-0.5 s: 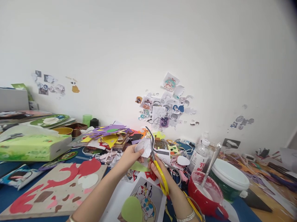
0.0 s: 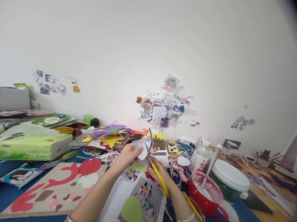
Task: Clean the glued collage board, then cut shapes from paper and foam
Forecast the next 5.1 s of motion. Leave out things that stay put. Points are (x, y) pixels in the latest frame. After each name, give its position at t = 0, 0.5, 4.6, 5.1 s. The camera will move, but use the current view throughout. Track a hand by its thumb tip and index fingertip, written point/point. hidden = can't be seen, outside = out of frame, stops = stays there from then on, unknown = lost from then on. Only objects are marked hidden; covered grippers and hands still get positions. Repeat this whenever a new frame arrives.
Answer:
white printed paper template: (142, 149) (143, 148) (148, 150) (147, 149)

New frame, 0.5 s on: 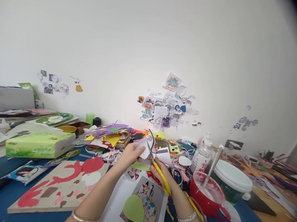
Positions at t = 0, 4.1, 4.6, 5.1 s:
left hand: (147, 146)/(143, 152) (150, 148)/(145, 156) (150, 145)/(144, 154) (155, 150)/(150, 164)

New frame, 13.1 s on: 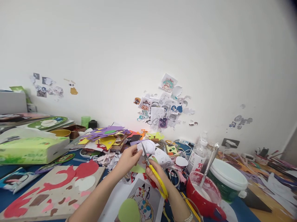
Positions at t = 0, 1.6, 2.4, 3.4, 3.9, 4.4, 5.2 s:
white printed paper template: (146, 148) (146, 146) (145, 147) (145, 149) (142, 150) (143, 151) (142, 153)

